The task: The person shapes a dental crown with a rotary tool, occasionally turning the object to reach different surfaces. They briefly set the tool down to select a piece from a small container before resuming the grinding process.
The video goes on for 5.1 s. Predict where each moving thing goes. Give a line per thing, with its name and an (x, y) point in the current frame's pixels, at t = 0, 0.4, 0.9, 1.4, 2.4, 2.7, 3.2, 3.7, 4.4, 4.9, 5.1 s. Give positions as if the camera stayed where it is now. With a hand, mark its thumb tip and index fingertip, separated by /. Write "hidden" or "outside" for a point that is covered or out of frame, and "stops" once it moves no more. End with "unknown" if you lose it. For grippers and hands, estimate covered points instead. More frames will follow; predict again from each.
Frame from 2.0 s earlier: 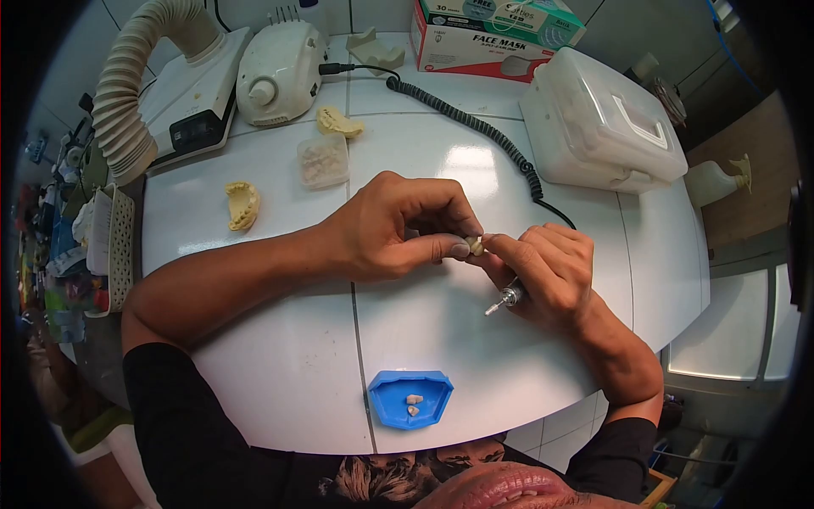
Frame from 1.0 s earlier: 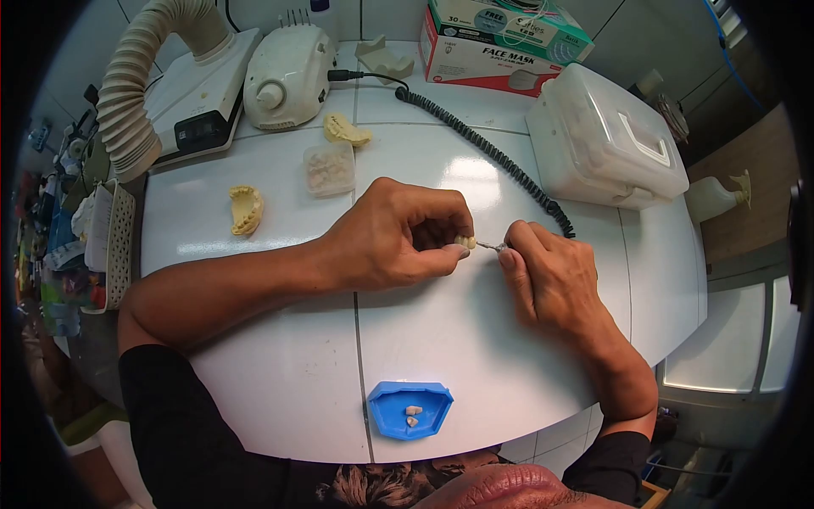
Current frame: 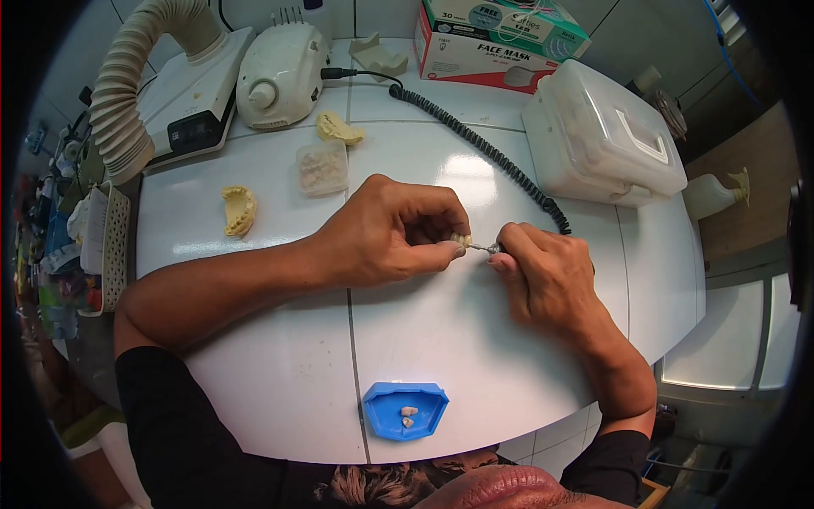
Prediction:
left hand: (447, 256)/(457, 243) (453, 256)/(453, 245) (450, 259)/(451, 245) (447, 258)/(452, 244) (441, 241)/(448, 233) (444, 241)/(442, 235) (447, 240)/(442, 232) (448, 239)/(442, 231) (447, 239)/(451, 232) (441, 244)/(442, 240) (444, 245)/(444, 239)

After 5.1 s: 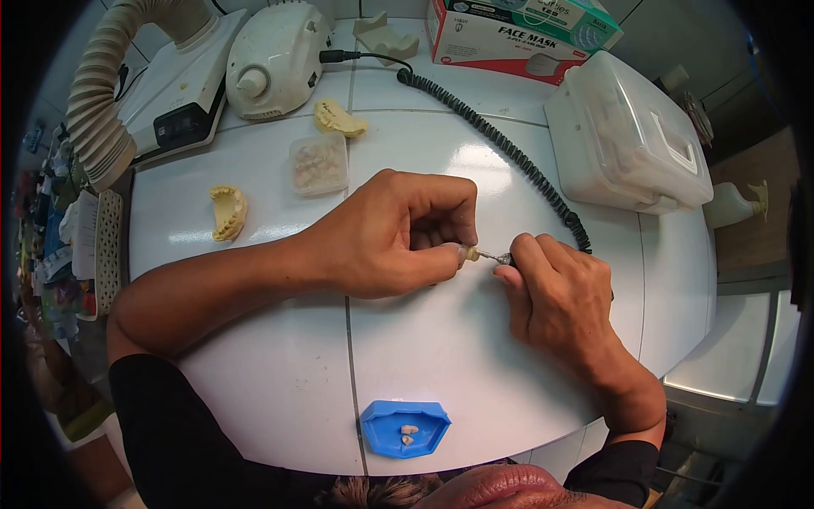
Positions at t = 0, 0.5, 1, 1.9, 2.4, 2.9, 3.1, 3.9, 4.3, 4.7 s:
left hand: (455, 259)/(456, 251) (453, 260)/(454, 252) (461, 256)/(466, 249) (444, 255)/(453, 255) (442, 253)/(452, 255) (441, 262)/(446, 256) stops

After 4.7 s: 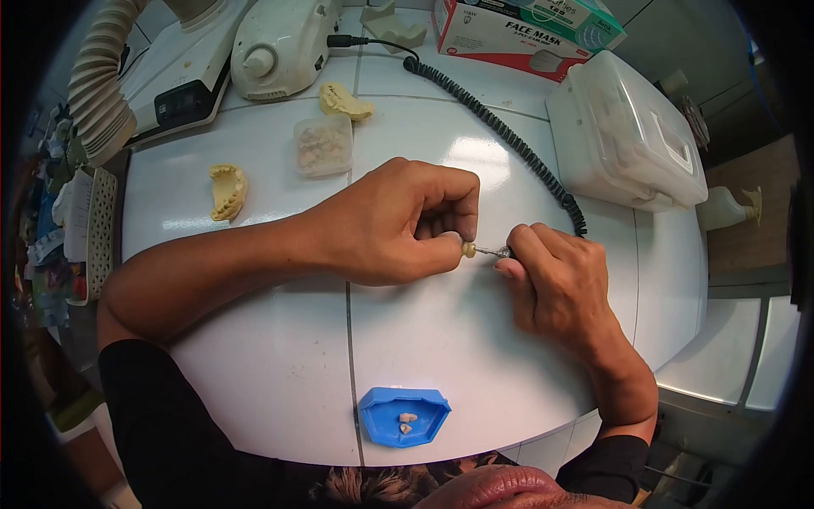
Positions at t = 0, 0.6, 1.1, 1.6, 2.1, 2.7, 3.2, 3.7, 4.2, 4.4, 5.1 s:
small ivory dental crown: (469, 249) (472, 236) (479, 232) (477, 226) (477, 226) (473, 228) (455, 176) (457, 200) (451, 211) (453, 215) (455, 222)
corded rotary tool handpiece: (507, 253) (514, 250) (526, 239) (528, 243) (536, 255) (529, 249) (514, 206) (511, 232) (513, 226) (515, 229) (514, 232)
left hand: (444, 250)/(448, 244) (466, 259)/(463, 233) (465, 245)/(476, 230) (465, 242)/(470, 223) (465, 235)/(466, 220) (452, 234)/(464, 218) (444, 185)/(454, 170) (443, 212)/(455, 187) (442, 224)/(450, 197) (443, 230)/(456, 202) (442, 236)/(461, 207)
right hand: (493, 261)/(523, 261) (498, 256)/(527, 258) (514, 243)/(539, 252) (513, 246)/(540, 251) (528, 266)/(550, 245) (530, 259)/(543, 239) (513, 220)/(529, 214) (530, 239)/(528, 224) (513, 241)/(527, 229) (511, 240)/(525, 228) (506, 243)/(519, 220)

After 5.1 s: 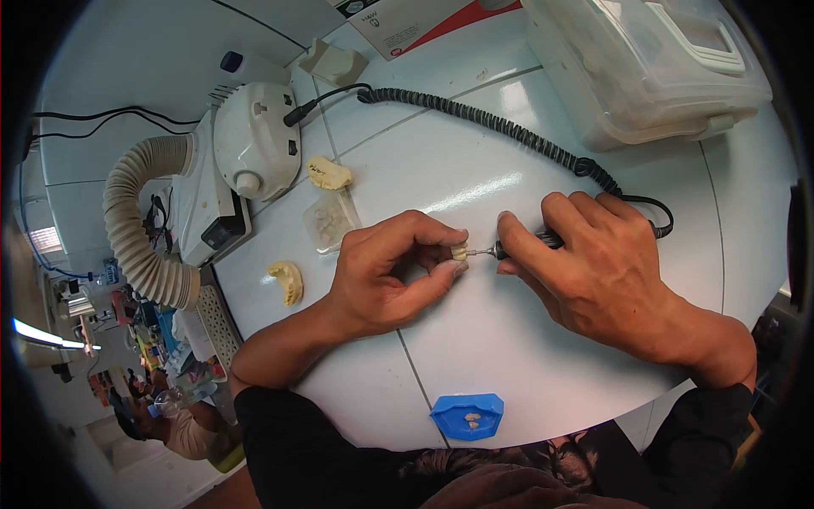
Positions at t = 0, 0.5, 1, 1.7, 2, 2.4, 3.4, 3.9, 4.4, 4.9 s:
small ivory dental crown: (459, 252) (460, 255) (461, 260) (461, 260) (462, 261) (460, 260) (462, 263) (461, 262) (466, 276) (459, 262)
left hand: (453, 269)/(459, 237) (453, 270)/(458, 242) (454, 272)/(456, 249) (450, 277)/(456, 249) (450, 275)/(453, 252) (449, 277)/(457, 251) (453, 274)/(457, 253) (452, 278)/(455, 253) (456, 287)/(461, 264) (451, 275)/(450, 255)

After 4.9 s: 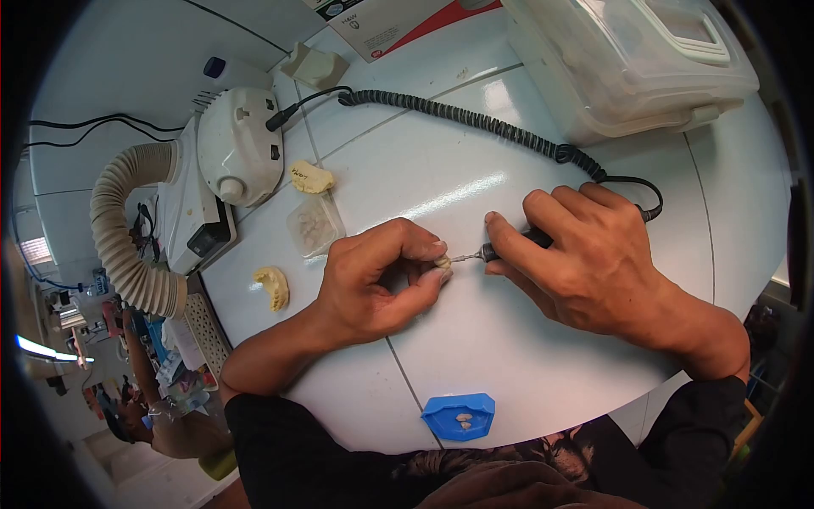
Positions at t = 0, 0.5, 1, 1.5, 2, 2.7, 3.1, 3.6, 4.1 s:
left hand: (435, 275)/(433, 255) (435, 279)/(433, 256) (436, 276)/(434, 256) (438, 278)/(434, 259) (438, 283)/(431, 264) (435, 283)/(433, 263) (438, 286)/(435, 264) (423, 259)/(430, 243) (424, 260)/(429, 243)
right hand: (505, 267)/(517, 228) (503, 265)/(507, 229) (510, 263)/(511, 227) (509, 266)/(509, 228) (503, 269)/(504, 229) (506, 269)/(506, 228) (505, 268)/(505, 230) (509, 251)/(498, 213) (495, 257)/(494, 216)

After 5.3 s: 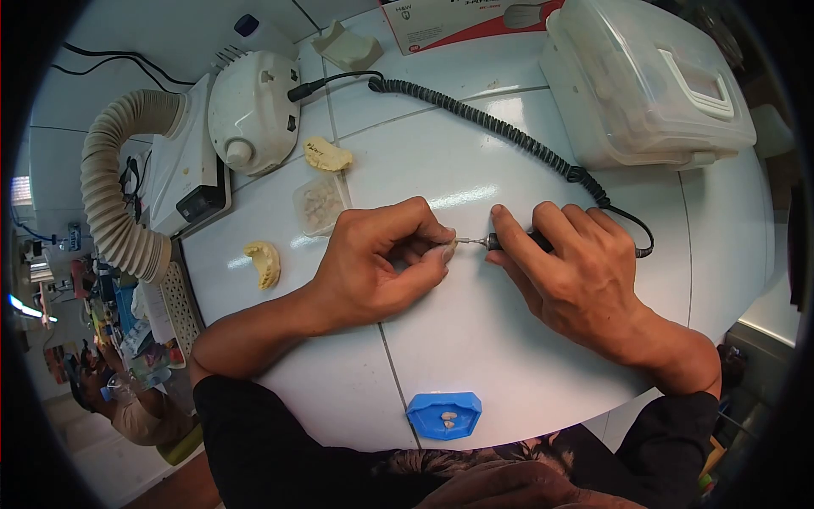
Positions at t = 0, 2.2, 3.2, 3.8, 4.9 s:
corded rotary tool handpiece: (514, 242) (499, 244) stops
right hand: (504, 257)/(505, 215) (495, 258)/(524, 244) stops

